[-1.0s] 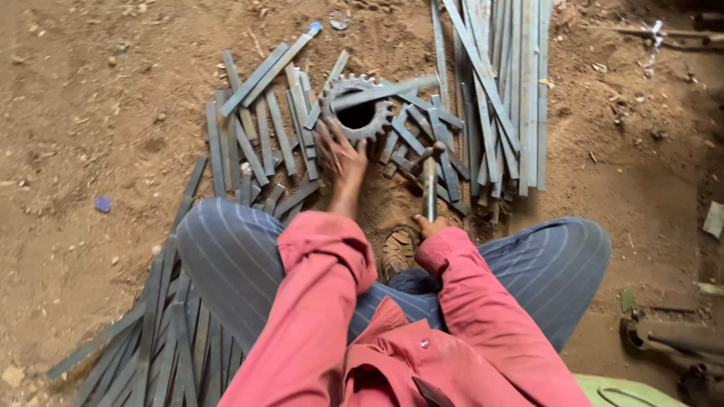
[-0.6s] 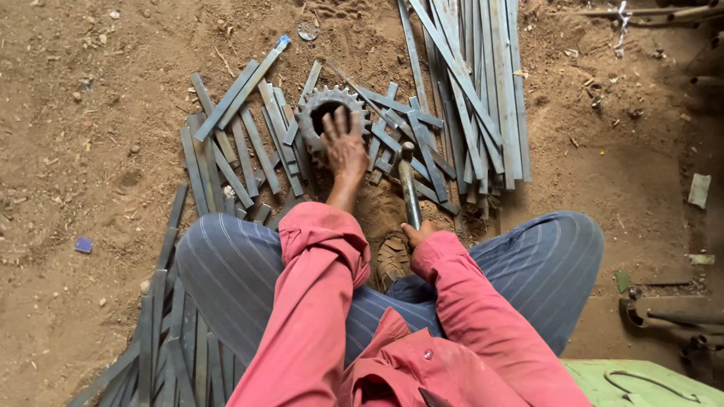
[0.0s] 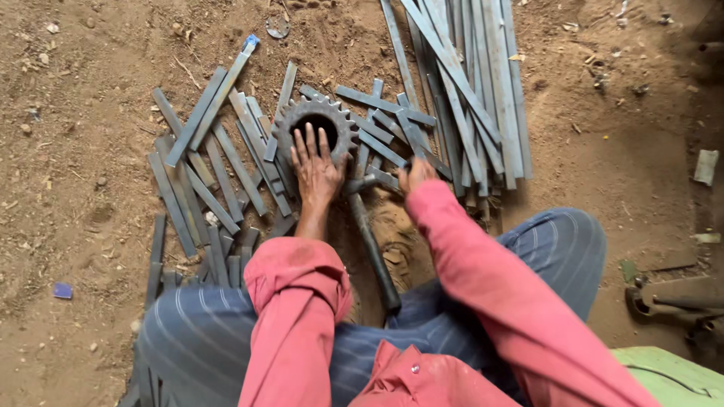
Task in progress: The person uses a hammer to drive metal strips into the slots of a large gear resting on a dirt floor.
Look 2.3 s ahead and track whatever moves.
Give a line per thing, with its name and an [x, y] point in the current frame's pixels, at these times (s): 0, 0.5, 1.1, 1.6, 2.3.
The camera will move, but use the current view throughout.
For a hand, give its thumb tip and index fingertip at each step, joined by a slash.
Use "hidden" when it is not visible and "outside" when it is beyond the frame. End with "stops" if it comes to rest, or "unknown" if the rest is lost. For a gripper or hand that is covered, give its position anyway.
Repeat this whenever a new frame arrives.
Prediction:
metal-handled hammer: [370, 240] [370, 240] [370, 240] [353, 216] [376, 229]
short flat metal strip: [348, 114] [348, 127] [360, 148] [305, 157] [306, 137]
left hand: [347, 155]/[319, 129] [354, 173]/[330, 150] [367, 189]/[347, 181] [318, 173]/[324, 184] [305, 139]/[321, 154]
right hand: [401, 172]/[417, 163] [386, 152]/[388, 141] [365, 200]/[372, 187] [358, 258]/[367, 216] [373, 237]/[374, 253]

